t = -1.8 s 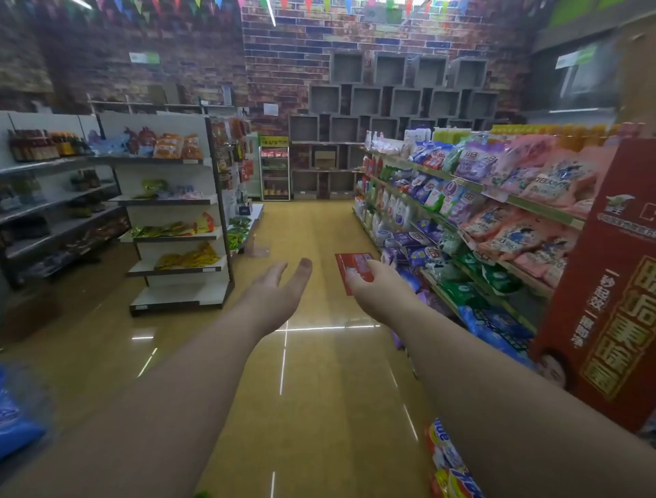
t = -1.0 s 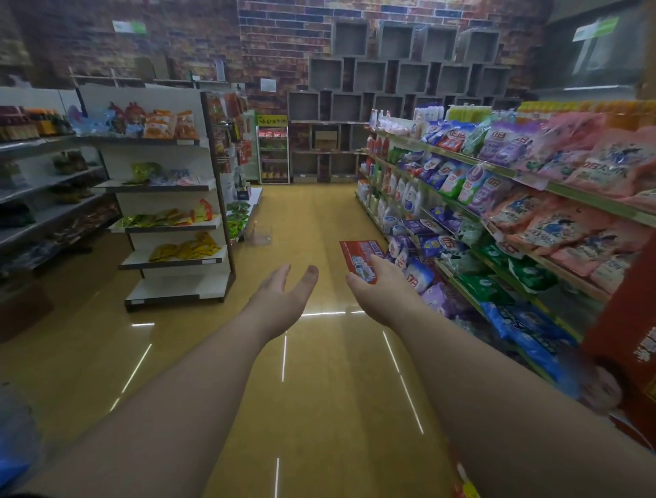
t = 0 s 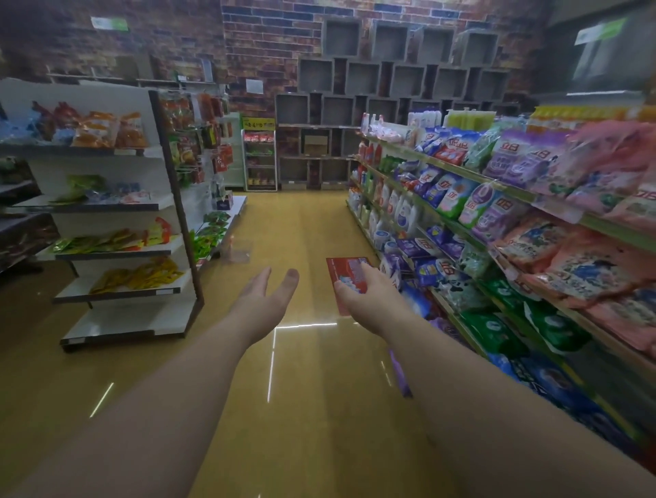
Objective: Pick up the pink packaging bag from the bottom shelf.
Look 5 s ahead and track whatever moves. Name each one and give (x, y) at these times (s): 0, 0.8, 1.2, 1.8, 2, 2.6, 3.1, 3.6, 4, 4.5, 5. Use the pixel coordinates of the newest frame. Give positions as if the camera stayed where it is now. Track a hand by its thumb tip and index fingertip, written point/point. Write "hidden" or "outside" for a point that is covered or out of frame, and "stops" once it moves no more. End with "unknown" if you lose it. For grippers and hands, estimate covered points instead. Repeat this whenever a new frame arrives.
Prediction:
left hand: (296, 263)/(270, 263) (276, 204)/(266, 212) (300, 182)/(287, 189) (296, 171)/(282, 176) (290, 165)/(279, 170) (295, 154)/(289, 160) (301, 146)/(292, 152) (287, 150)/(279, 157) (273, 145)/(267, 152) (271, 146)/(265, 152) (263, 142)/(254, 147)
right hand: (337, 277)/(362, 259) (302, 216)/(320, 216) (325, 200)/(338, 198) (311, 184)/(323, 181) (308, 177)/(319, 174) (304, 164)/(316, 163) (308, 155)/(317, 156) (294, 155)/(300, 156) (281, 151)/(288, 151) (279, 152)/(285, 153) (266, 148)/(267, 149)

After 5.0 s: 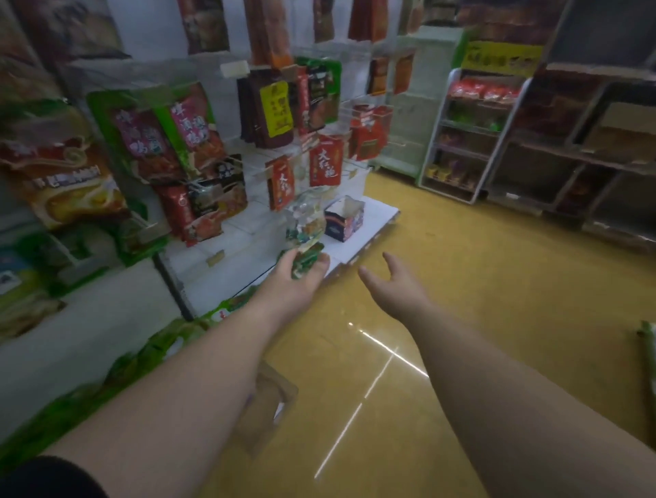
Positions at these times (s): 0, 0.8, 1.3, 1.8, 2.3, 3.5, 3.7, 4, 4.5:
left hand: (329, 249)/(298, 244) (239, 197)/(219, 209) (220, 176)/(190, 196) (202, 233)/(170, 245) (225, 319)/(205, 330) (247, 395)/(233, 393) (244, 392)/(232, 393) (236, 395)/(230, 395) (224, 387)/(227, 387)
right hand: (361, 262)/(386, 247) (271, 198)/(286, 186) (242, 188)/(246, 179) (215, 227)/(219, 216) (236, 315)/(239, 297) (260, 385)/(256, 373) (256, 385)/(253, 372) (253, 375)/(249, 373) (247, 365)/(245, 368)

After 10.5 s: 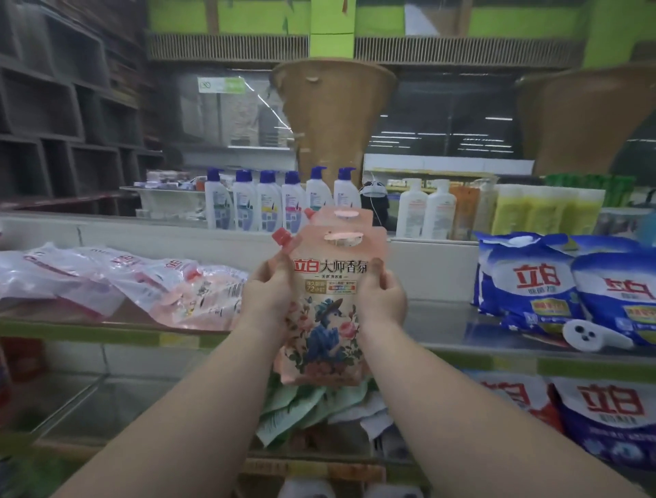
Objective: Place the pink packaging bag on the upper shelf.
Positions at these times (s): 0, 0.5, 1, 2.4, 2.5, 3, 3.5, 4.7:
pink spouted detergent pouch: (328, 305) (331, 267) (327, 260) (333, 263) (334, 262) (332, 262) (338, 262) (338, 262)
pink spouted detergent pouch: (205, 301) (205, 301) (205, 301) (205, 301) (205, 301) (205, 301) (205, 301) (229, 300)
left hand: (286, 250)/(298, 259) (291, 217)/(303, 226) (294, 220)/(305, 226) (305, 224)/(313, 232) (304, 221)/(310, 234) (294, 235)/(286, 241) (249, 248)/(261, 254) (171, 333)/(188, 313)
right hand: (381, 257)/(362, 279) (373, 220)/(356, 240) (365, 222)/(352, 236) (368, 230)/(356, 243) (368, 231)/(357, 245) (360, 244)/(380, 256) (289, 268)/(317, 265) (184, 327)/(193, 295)

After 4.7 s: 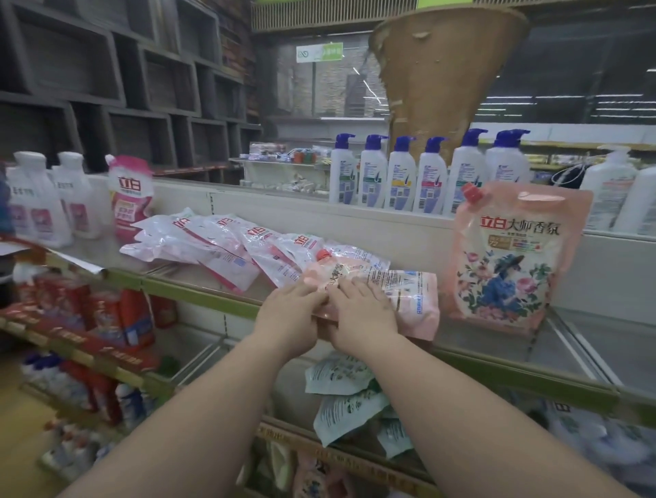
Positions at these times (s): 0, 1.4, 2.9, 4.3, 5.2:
pink spouted detergent pouch: (371, 291) (421, 245) (451, 266) (446, 263) (446, 267)
left hand: (311, 321)/(326, 300) (372, 240)/(357, 228) (415, 255)/(425, 267) (400, 269)/(409, 277) (403, 260)/(415, 266)
right hand: (323, 317)/(330, 280) (444, 235)/(431, 254) (480, 263)/(472, 261) (492, 265)/(470, 284) (505, 266)/(484, 271)

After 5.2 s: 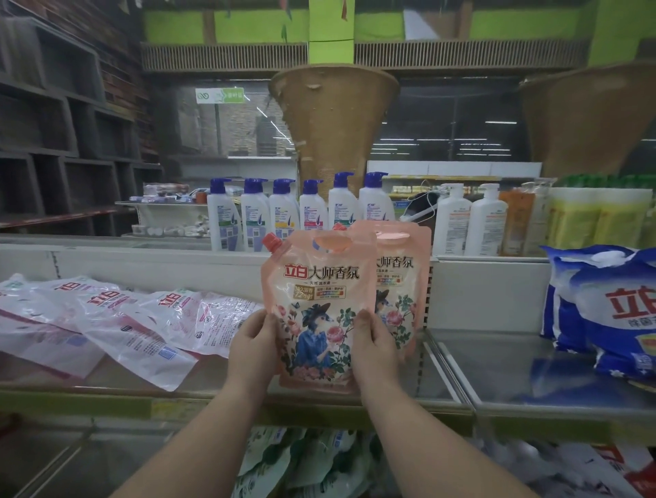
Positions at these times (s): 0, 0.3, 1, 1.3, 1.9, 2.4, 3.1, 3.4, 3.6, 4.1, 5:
pink spouted detergent pouch: (319, 312) (323, 310) (364, 310) (375, 311) (380, 313) (380, 317) (380, 315) (378, 314) (377, 314) (377, 312) (382, 314)
left hand: (272, 312)/(287, 317) (275, 320)/(292, 319) (309, 308)/(325, 311) (321, 311)/(339, 313) (330, 313)/(346, 317) (330, 314)/(345, 319) (329, 315)/(344, 320) (328, 316)/(342, 318) (330, 317)/(344, 321) (327, 316)/(342, 323) (329, 322)/(344, 324)
right hand: (367, 306)/(354, 311) (380, 303)/(366, 305) (416, 302)/(393, 311) (430, 305)/(406, 315) (439, 307)/(411, 317) (436, 309)/(410, 321) (435, 310)/(412, 324) (435, 312)/(412, 324) (437, 308)/(413, 323) (439, 305)/(410, 320) (434, 307)/(422, 320)

